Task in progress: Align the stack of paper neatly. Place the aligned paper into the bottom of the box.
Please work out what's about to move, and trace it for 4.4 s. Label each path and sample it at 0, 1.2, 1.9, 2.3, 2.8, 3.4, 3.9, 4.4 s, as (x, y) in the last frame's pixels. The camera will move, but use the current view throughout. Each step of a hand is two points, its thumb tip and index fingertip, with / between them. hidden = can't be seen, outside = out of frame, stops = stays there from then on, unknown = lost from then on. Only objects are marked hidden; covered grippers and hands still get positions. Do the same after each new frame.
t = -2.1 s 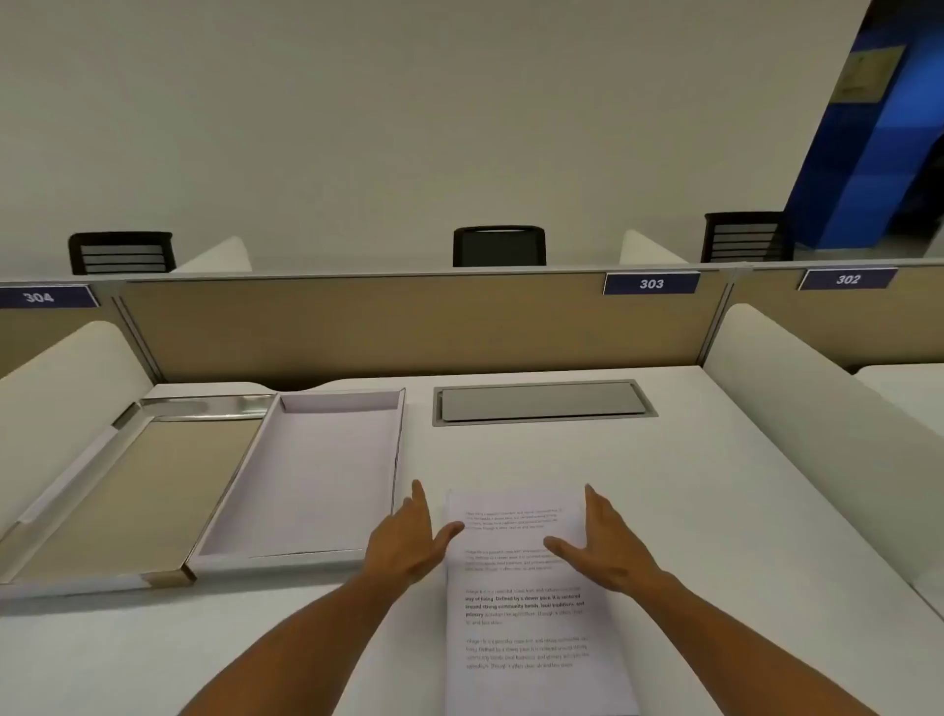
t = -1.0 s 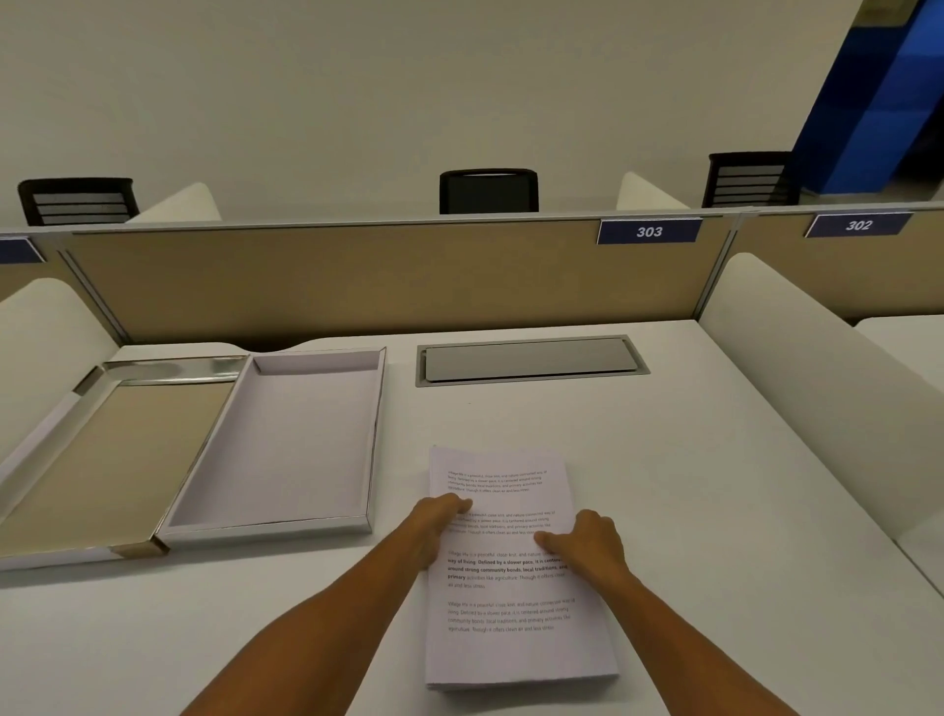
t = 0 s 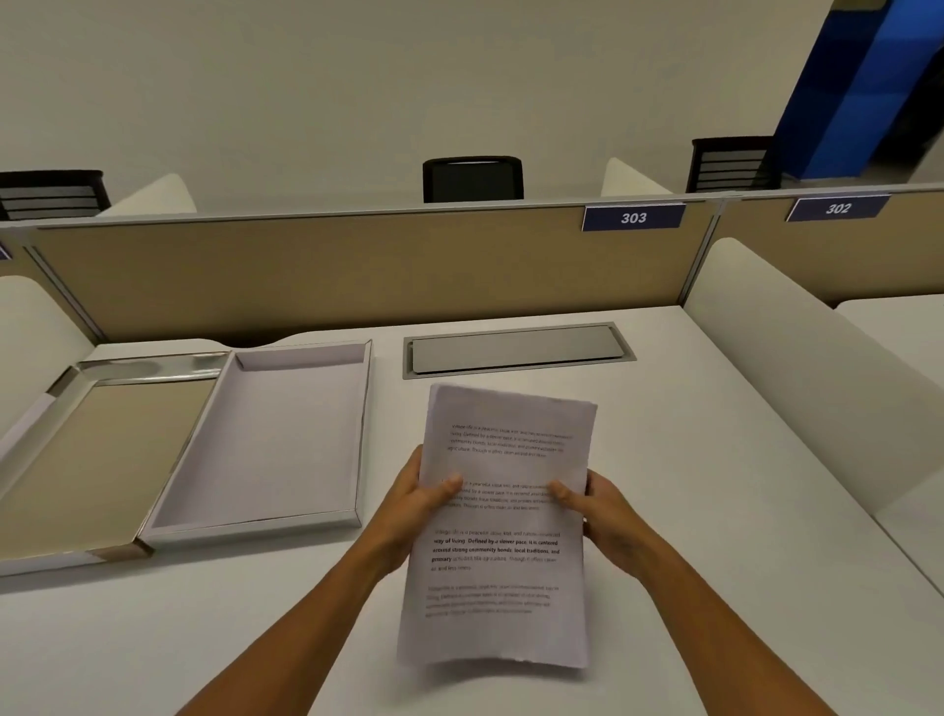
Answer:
stack of printed paper: (501, 524) (488, 492) (481, 493) (479, 495) (464, 491) (323, 469) (264, 412) (280, 416)
left hand: (462, 475)/(454, 444) (429, 482)/(410, 440) (418, 506)/(406, 458) (412, 505)/(408, 466) (396, 475)/(394, 462) (259, 454)/(260, 462) (219, 404)/(220, 409) (239, 411)/(240, 418)
right hand: (546, 480)/(548, 466) (554, 473)/(559, 438) (550, 480)/(547, 448) (552, 489)/(548, 455) (531, 465)/(530, 463) (392, 432)/(392, 442) (329, 392)/(341, 395) (336, 397)/(343, 402)

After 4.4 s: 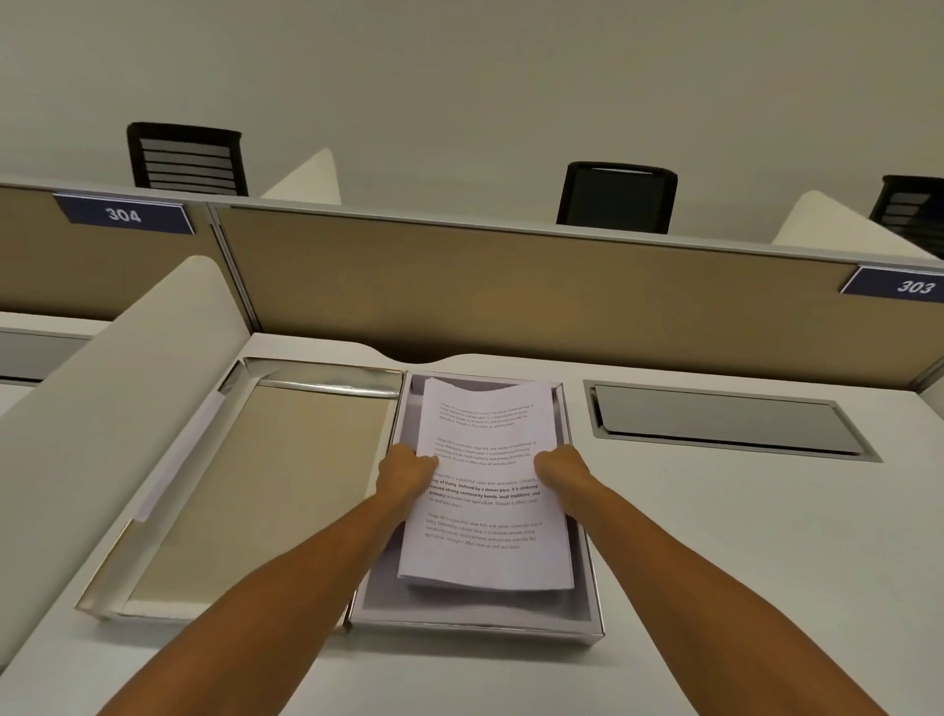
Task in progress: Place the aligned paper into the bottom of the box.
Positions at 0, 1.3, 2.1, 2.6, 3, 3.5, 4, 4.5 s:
stack of printed paper: (487, 477) (483, 483) (458, 477) (482, 478) (487, 485) (487, 487) (477, 493) (477, 493)
left hand: (433, 459)/(429, 464) (424, 474)/(426, 482) (429, 552)/(405, 461) (444, 589)/(434, 484) (447, 581)/(439, 488) (446, 583)/(442, 489) (421, 535)/(404, 458) (235, 592)/(117, 630)
right hand: (544, 461)/(542, 463) (533, 480)/(532, 477) (458, 425)/(475, 406) (446, 412)/(468, 396) (449, 413)/(473, 398) (442, 417)/(470, 399) (451, 403)/(468, 379) (411, 432)/(424, 410)

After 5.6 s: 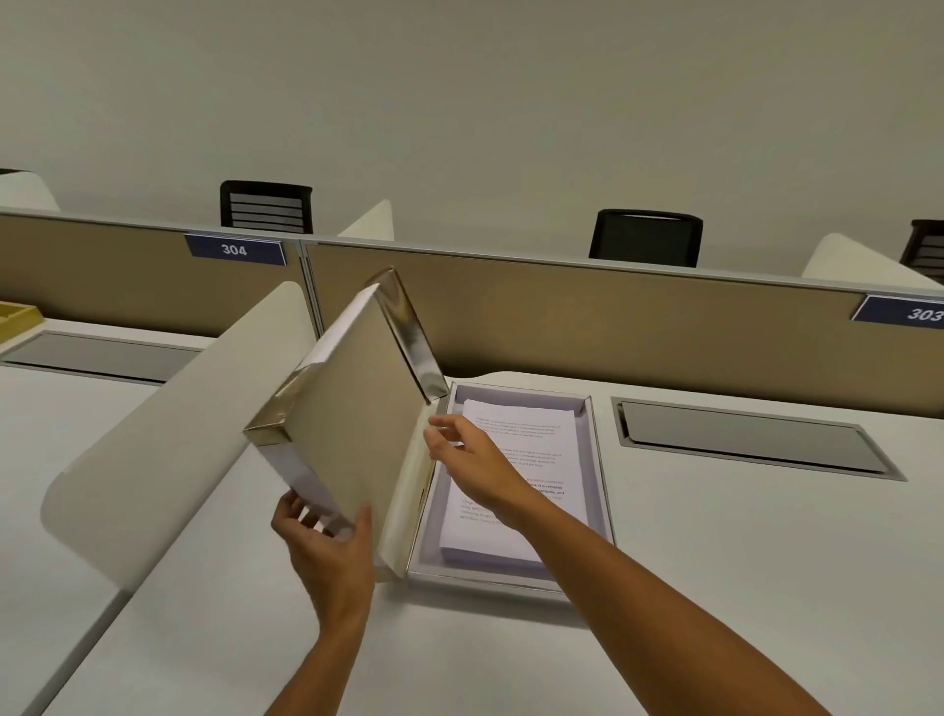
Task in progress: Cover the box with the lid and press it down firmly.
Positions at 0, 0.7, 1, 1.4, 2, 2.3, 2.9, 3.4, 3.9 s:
gold-trimmed box lid: (354, 421) (432, 416) (459, 423) (487, 455) (516, 473) (518, 473) (520, 483) stops
left hand: (372, 506)/(304, 488) (443, 520)/(395, 487) (433, 512)/(410, 481) (423, 502)/(407, 516) (445, 523)/(420, 501) (448, 520)/(422, 500) (463, 493)/(435, 450) (493, 465)/(469, 433) (490, 469)/(468, 439)
right hand: (427, 424)/(427, 417) (439, 370)/(431, 386) (489, 402)/(482, 406) (585, 467)/(568, 472) (626, 531)/(619, 504) (627, 539)/(620, 510) (580, 506)/(602, 496) (545, 487)/(567, 448) (541, 491)/(563, 453)

